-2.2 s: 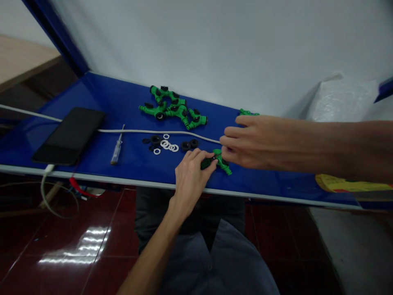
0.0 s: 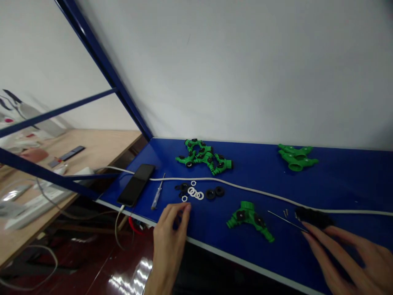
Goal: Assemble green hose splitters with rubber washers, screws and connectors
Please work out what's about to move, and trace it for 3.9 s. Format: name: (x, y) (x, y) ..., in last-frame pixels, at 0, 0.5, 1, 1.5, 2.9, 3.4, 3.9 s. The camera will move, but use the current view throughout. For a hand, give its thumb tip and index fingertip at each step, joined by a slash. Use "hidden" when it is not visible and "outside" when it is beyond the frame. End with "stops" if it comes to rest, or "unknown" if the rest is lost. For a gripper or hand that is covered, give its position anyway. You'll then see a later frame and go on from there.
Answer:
green Y-shaped hose splitter: (249, 217) (242, 215) (250, 228) (255, 223) (252, 228) stops
left hand: (190, 208)/(192, 207) (182, 197)/(180, 196) (181, 195)/(175, 192) (246, 209)/(239, 207) (248, 214)/(247, 208) (248, 211)/(250, 210) (242, 204)/(243, 202)

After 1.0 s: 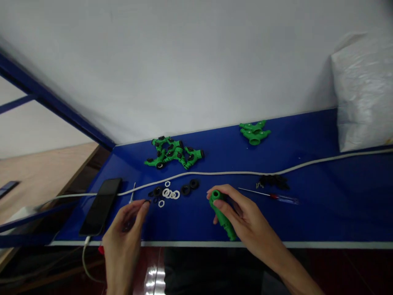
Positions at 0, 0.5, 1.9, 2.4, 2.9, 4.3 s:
green Y-shaped hose splitter: (223, 214) (226, 207) (224, 213) (223, 212) (225, 212) (223, 205)
left hand: (152, 204)/(147, 201) (216, 197)/(210, 196) (217, 202)/(218, 195) (216, 199)/(221, 196) (212, 193)/(215, 189) (152, 195)/(155, 193)
right hand: (214, 200)/(207, 196) (220, 204)/(210, 194) (225, 207)/(211, 200) (225, 206)/(211, 202) (226, 199)/(211, 194) (218, 208)/(214, 190)

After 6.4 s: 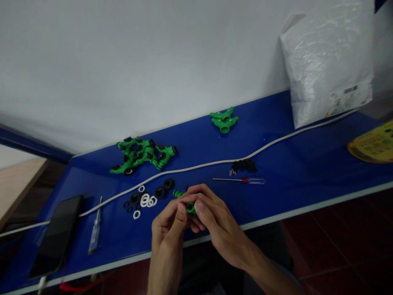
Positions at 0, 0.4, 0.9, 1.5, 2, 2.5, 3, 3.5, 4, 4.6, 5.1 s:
green Y-shaped hose splitter: (189, 204) (193, 202) (193, 202) (189, 207) (192, 199) (181, 202) (186, 201) (191, 208) (192, 201) (188, 194) (184, 158)
white rubber washer: hidden hidden hidden hidden hidden hidden hidden hidden (145, 202) (143, 201) (162, 175)
left hand: (185, 202)/(194, 196) (187, 199)/(194, 190) (184, 199)/(191, 188) (187, 196)/(194, 193) (185, 209)/(178, 198) (184, 208)/(179, 195) (173, 206)/(165, 186) (163, 209)/(175, 214) (149, 207)/(148, 198) (145, 200)/(144, 199) unknown
right hand: (196, 203)/(180, 218) (200, 195)/(184, 211) (200, 194)/(192, 217) (194, 200)/(187, 223) (191, 211)/(184, 185) (186, 217)/(184, 193) (191, 211)/(188, 181) (184, 220)/(195, 188) (184, 214)/(182, 191) (184, 203)/(170, 187) (176, 167)/(165, 153)

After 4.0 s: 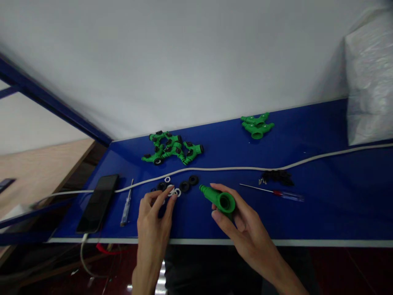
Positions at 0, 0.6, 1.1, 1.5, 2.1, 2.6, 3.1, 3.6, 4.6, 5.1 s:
green Y-shaped hose splitter: (220, 200) (216, 193) (215, 157) (224, 152) (220, 147) (219, 150) (217, 151) (218, 152) (223, 153) (225, 139)
white rubber washer: (171, 192) (169, 190) (191, 170) (214, 149) (218, 149) (220, 155) (218, 157) (219, 154) (220, 145) hidden
black threaded connector: (185, 187) (185, 187) (185, 187) hidden hidden hidden hidden hidden (181, 183) (211, 142)
right hand: (212, 211)/(209, 189) (210, 201)/(199, 183) (206, 165)/(198, 150) (214, 159)/(211, 145) (220, 151)/(214, 144) (220, 156)/(211, 144) (220, 158)/(209, 147) (220, 162)/(207, 146) (226, 140)/(216, 138) (226, 146)/(227, 129)

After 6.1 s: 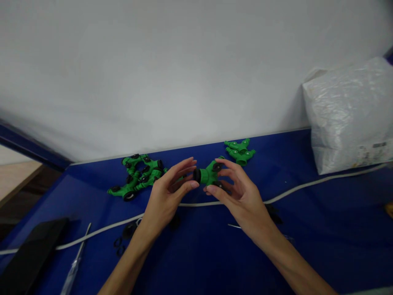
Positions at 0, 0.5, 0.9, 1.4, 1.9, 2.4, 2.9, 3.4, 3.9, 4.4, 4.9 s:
green Y-shaped hose splitter: (211, 175) (212, 177) (211, 179) (189, 179) (196, 176) (197, 178) (197, 179) (198, 177) (198, 184) (189, 189) (189, 187)
black threaded connector: (197, 175) (197, 177) (208, 171) (205, 181) (212, 183) (209, 188) (215, 184) (214, 180) (217, 184) (203, 198) (206, 192)
left hand: (197, 181)/(194, 162) (201, 183)/(198, 175) (199, 177)/(202, 171) (190, 170)/(197, 170) (183, 171)/(194, 163) (184, 169)/(194, 160) (190, 200)/(193, 164) (179, 165)/(193, 165) (199, 190)/(199, 168) (181, 168)/(200, 171) (192, 174)/(194, 176)
right hand: (209, 185)/(216, 161) (206, 189)/(213, 163) (215, 178)/(215, 162) (202, 195)/(203, 170) (209, 191)/(209, 179) (209, 194)/(205, 182) (213, 180)/(217, 189) (210, 191)/(212, 179) (216, 180)/(218, 188) (209, 203)/(196, 194) (204, 192)/(207, 195)

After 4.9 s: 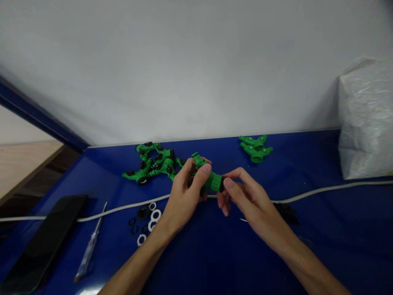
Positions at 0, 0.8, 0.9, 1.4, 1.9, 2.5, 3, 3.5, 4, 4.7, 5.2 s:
green Y-shaped hose splitter: (205, 177) (203, 175) (192, 169) (164, 163) (169, 164) (194, 174) stops
black threaded connector: (222, 184) (219, 185) (208, 173) (177, 158) (182, 161) (207, 173) (208, 174) (207, 172) (206, 172) (208, 175) (207, 175)
white rubber washer: hidden hidden hidden hidden (159, 223) (208, 174) (212, 173) (209, 171) (208, 171) (209, 175) hidden
left hand: (210, 164)/(210, 167) (206, 162)/(208, 164) (187, 152)/(196, 155) (154, 142)/(172, 147) (161, 144)/(177, 149) (191, 152)/(202, 160) (197, 153)/(206, 162) (191, 152)/(205, 160) (193, 152)/(204, 160) (194, 152)/(203, 159) (194, 154)/(205, 160)
right hand: (221, 183)/(223, 187) (218, 182)/(220, 188) (217, 184)/(214, 190) (159, 243)/(155, 236) (165, 242)/(155, 238) (213, 180)/(209, 174) (220, 178)/(212, 175) (220, 185)/(210, 178) (212, 189)/(205, 176) (208, 189)/(204, 185) (207, 195)/(205, 184)

